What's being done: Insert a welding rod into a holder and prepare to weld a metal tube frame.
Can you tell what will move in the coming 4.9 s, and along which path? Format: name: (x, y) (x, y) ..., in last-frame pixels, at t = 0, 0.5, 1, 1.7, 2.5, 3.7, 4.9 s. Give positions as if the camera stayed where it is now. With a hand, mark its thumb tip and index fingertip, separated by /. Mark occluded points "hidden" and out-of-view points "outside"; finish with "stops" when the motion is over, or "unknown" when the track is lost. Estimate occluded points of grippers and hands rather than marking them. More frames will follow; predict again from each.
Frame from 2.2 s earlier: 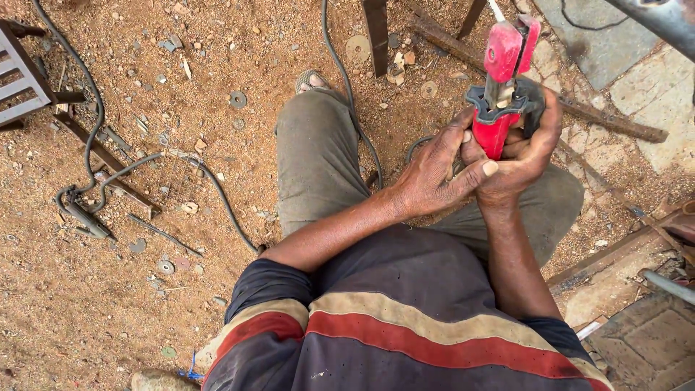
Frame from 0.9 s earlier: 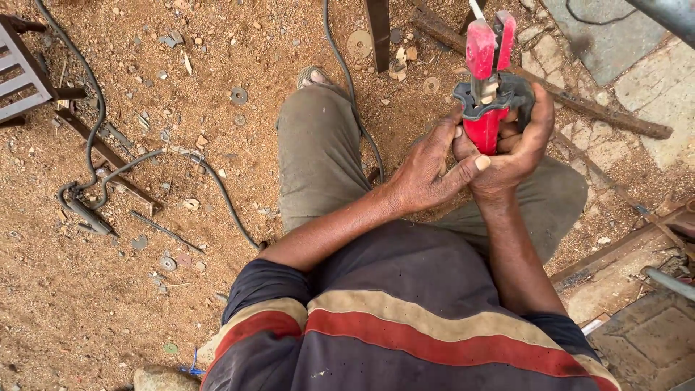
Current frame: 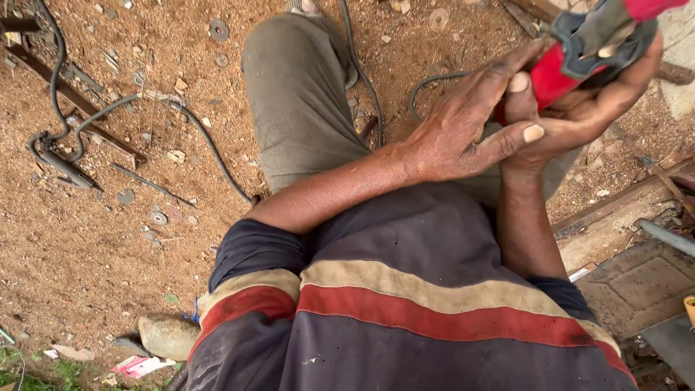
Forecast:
red welding electrode holder with rod: (584, 49) (489, 87) outside (596, 61) (574, 24) outside outside
left hand: (534, 131)/(524, 46) (490, 131)/(484, 61) (507, 85)/outside (524, 131)/(563, 20) (511, 106)/outside (506, 95)/outside (497, 102)/(513, 3)
right hand: (522, 86)/(657, 46) (500, 51)/(551, 29) (502, 46)/outside (557, 92)/(567, 107) (517, 68)/(542, 58) (500, 70)/outside (488, 64)/outside

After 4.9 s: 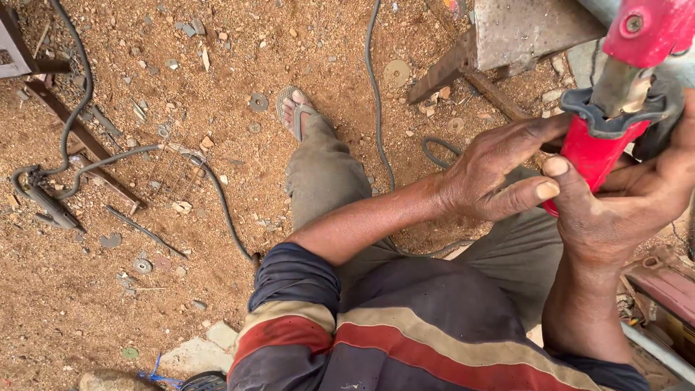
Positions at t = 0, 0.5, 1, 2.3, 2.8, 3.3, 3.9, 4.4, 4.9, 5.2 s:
red welding electrode holder with rod: (608, 117) (620, 135) (629, 139) (628, 114) (607, 131) (609, 108) (604, 108) stops
left hand: (550, 188)/(564, 120) (570, 179)/(588, 104) (578, 187)/(607, 117) (559, 183)/(578, 108) (556, 183)/(576, 112) (551, 180)/(560, 111) (547, 179)/(560, 111) stops
right hand: (550, 161)/(663, 100) (579, 146)/(592, 152) (599, 161)/(594, 172) (563, 159)/(661, 109) (563, 150)/(566, 158) (552, 149)/(639, 104) (544, 158)/(661, 107) (538, 159)/(664, 100) (534, 158)/(657, 101) (539, 160)/(670, 98)

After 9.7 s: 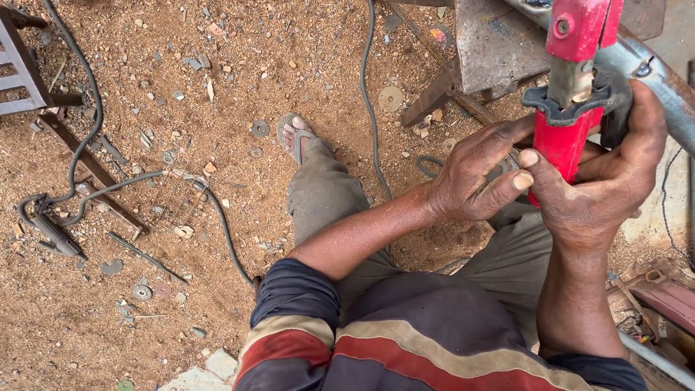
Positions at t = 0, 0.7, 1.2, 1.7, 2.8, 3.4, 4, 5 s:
red welding electrode holder with rod: (565, 111) (569, 110) (565, 109) (568, 109) (587, 113) (530, 75) (506, 35) (504, 23)
left hand: (528, 180)/(533, 122) (528, 180)/(533, 125) (528, 178)/(531, 121) (532, 178)/(539, 118) (533, 180)/(543, 118) (490, 139)/(480, 64) (484, 122)/(469, 51) (488, 119)/(467, 49)
right hand: (526, 163)/(628, 109) (525, 158)/(630, 105) (527, 159)/(624, 106) (530, 159)/(630, 102) (535, 151)/(629, 101) (504, 97)/(511, 90) (476, 84)/outside (482, 79)/outside

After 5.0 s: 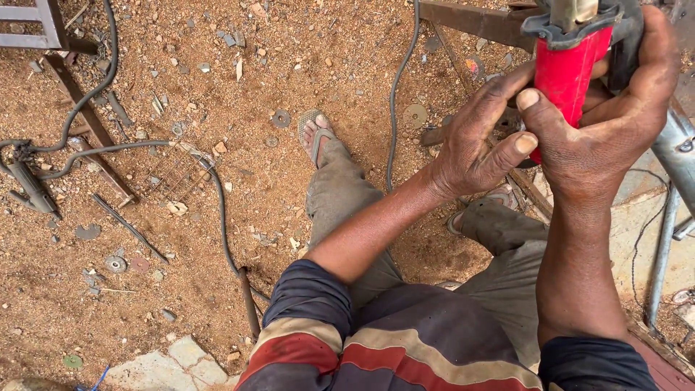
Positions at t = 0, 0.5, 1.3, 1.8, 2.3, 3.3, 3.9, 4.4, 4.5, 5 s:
red welding electrode holder with rod: (569, 54) (584, 85) (580, 57) (570, 53) (566, 53) (572, 49) (568, 48) stops
right hand: (530, 103)/(637, 36) (555, 101)/(552, 107) (540, 95)/(617, 40) (528, 103)/(638, 32) (526, 102)/(634, 33) (527, 98)/(636, 26) (525, 95)/(630, 26) (525, 96)/(633, 28) (521, 95)/(636, 22) (524, 93)/(630, 25)

